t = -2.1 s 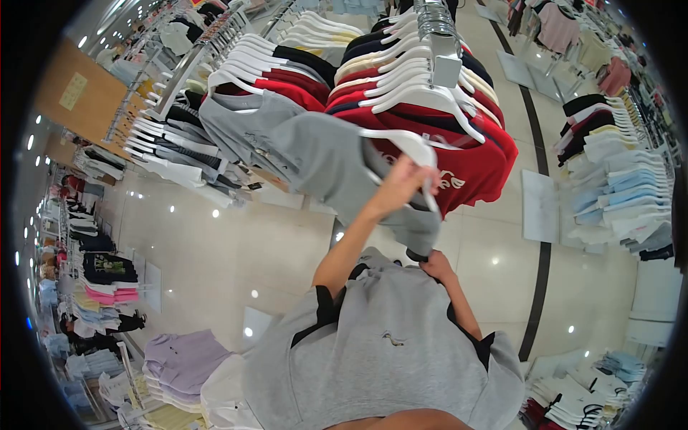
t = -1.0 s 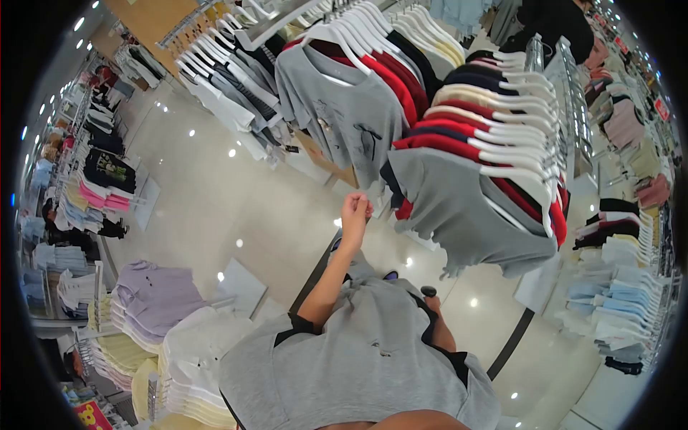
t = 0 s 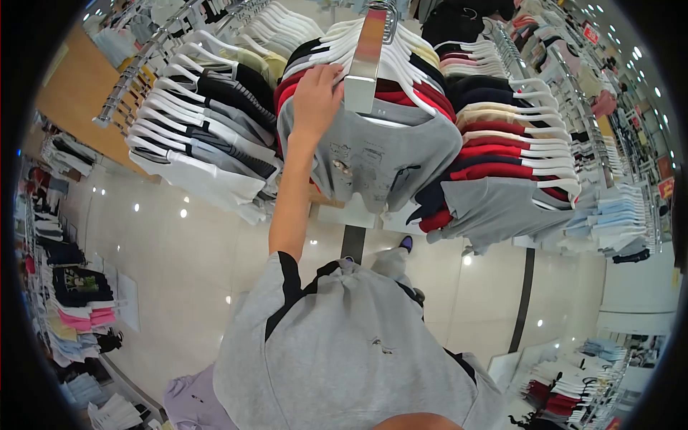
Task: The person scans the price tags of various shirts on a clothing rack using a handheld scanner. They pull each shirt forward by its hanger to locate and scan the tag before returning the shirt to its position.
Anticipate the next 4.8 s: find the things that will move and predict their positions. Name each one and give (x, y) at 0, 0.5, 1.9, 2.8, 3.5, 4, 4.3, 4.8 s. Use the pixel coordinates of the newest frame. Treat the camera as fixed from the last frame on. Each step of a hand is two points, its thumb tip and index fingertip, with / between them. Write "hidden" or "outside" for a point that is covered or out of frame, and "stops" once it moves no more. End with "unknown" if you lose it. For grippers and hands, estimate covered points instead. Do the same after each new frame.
black handheld barcode scanner: hidden hidden (373, 206) (415, 270) (400, 265) (392, 250) (397, 251) (394, 225)
gray printed T-shirt with bow on hanger: (371, 156) (359, 166) (351, 160) (358, 174) (362, 174) (362, 175) (359, 170) (357, 162)
left hand: (343, 82)/(341, 68) (340, 105)/(346, 90) (359, 238)/(354, 230) (373, 204)/(380, 215) (378, 212)/(379, 218) (386, 222)/(387, 222) (390, 222)/(382, 213) (405, 242)/(405, 237)

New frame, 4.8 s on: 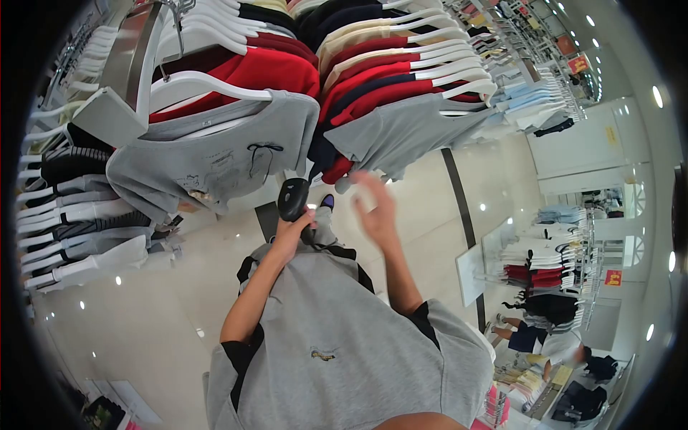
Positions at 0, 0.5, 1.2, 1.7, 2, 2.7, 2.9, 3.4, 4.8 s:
black handheld barcode scanner: (294, 202) (283, 201) (281, 203) (284, 201) (279, 203) (299, 192) (292, 192) (273, 200) (255, 207)
plain gray T-shirt on hanger: (403, 134) (398, 130) (390, 117) (395, 126) (397, 122) (391, 94) (381, 78) (380, 50) (380, 50)
gray printed T-shirt with bow on hanger: (220, 161) (220, 161) (220, 161) (220, 161) (220, 161) (220, 161) (220, 161) (220, 161) (387, 127)
left hand: (314, 214)/(311, 208) (303, 213)/(298, 210) (299, 215)/(296, 212) (302, 212)/(299, 210) (298, 213)/(295, 212) (314, 204)/(311, 203) (308, 203)/(304, 202) (293, 210)/(288, 209) (274, 214)/(272, 213)
right hand: (359, 198)/(357, 178) (471, 80)/(464, 77) (452, 60)/(447, 69) (441, 76)/(439, 85) (490, 68)/(511, 72) (467, 11)/(470, 15) outside/(462, 1) (383, 45)/(415, 30) (482, 81)/(474, 71)

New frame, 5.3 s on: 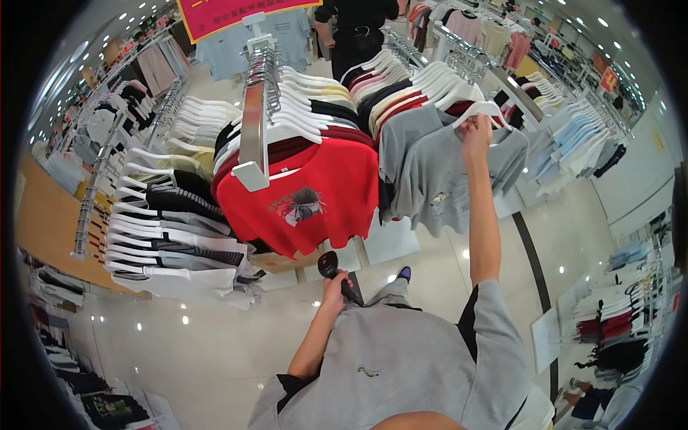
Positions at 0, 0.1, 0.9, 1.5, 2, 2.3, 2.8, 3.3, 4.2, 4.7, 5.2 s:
black handheld barcode scanner: (330, 267) (329, 266) (384, 239) (331, 248) (361, 245) (362, 250) (373, 244) (387, 258) (371, 270) stops
red graphic T-shirt on hanger: (303, 199) (303, 199) (303, 199) (303, 200) (307, 214) (306, 209) (307, 207) (303, 208) (318, 205) (307, 201) (307, 200)
left hand: (346, 273)/(344, 272) (345, 272)/(343, 272) (356, 257)/(355, 251) (345, 273)/(335, 264) (359, 266)/(358, 258) (363, 263)/(365, 258) (352, 270)/(348, 273) (291, 205)/(277, 193) (258, 190)/(272, 172) (273, 219)/(274, 213) (308, 227)/(305, 232)
right hand: (482, 113)/(475, 113) (475, 122)/(470, 122) (380, 264)/(377, 252) (346, 262)/(342, 255) (368, 266)/(365, 258) (371, 269)/(365, 251) (375, 265)/(373, 257) (387, 278)/(386, 268) (375, 289)/(371, 279) stops

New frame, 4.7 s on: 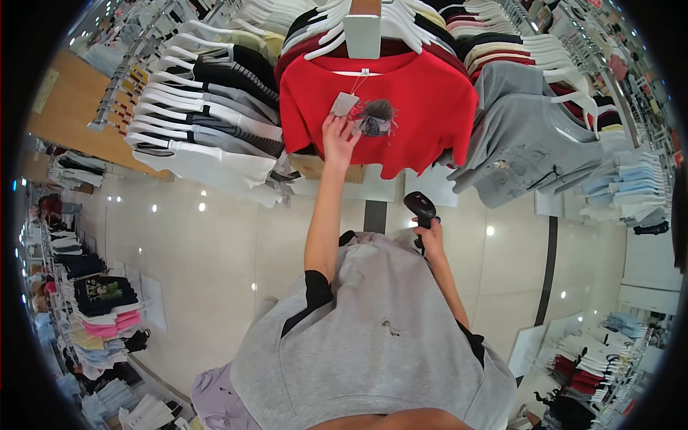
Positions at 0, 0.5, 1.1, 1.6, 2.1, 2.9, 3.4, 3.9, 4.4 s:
black handheld barcode scanner: (420, 209) (421, 208) (422, 195) (414, 189) (412, 195) (455, 220) (454, 215) (408, 205) (413, 209)
red graphic T-shirt on hanger: (376, 113) (376, 112) (377, 110) (376, 111) (380, 109) (492, 169) (537, 160) stops
maroon lettered T-shirt on hanger: (382, 54) (382, 54) (382, 54) (382, 54) (382, 54) (382, 54) (382, 54) (379, 97) (383, 106)
left hand: (335, 119)/(336, 114) (368, 139)/(364, 144) (354, 134)/(372, 122) (391, 147)/(389, 150) (366, 85)/(369, 73) (578, 165)/(565, 176) (521, 113)/(527, 123) (349, 69)/(351, 73) (375, 58)/(367, 58)
right hand: (416, 230)/(416, 219) (415, 230)/(416, 218) (412, 214)/(415, 213) (410, 208)/(416, 201) (407, 213)/(416, 206) (440, 231)/(446, 226) (443, 230)/(448, 229) (406, 222)/(413, 216) (409, 229)/(415, 222)

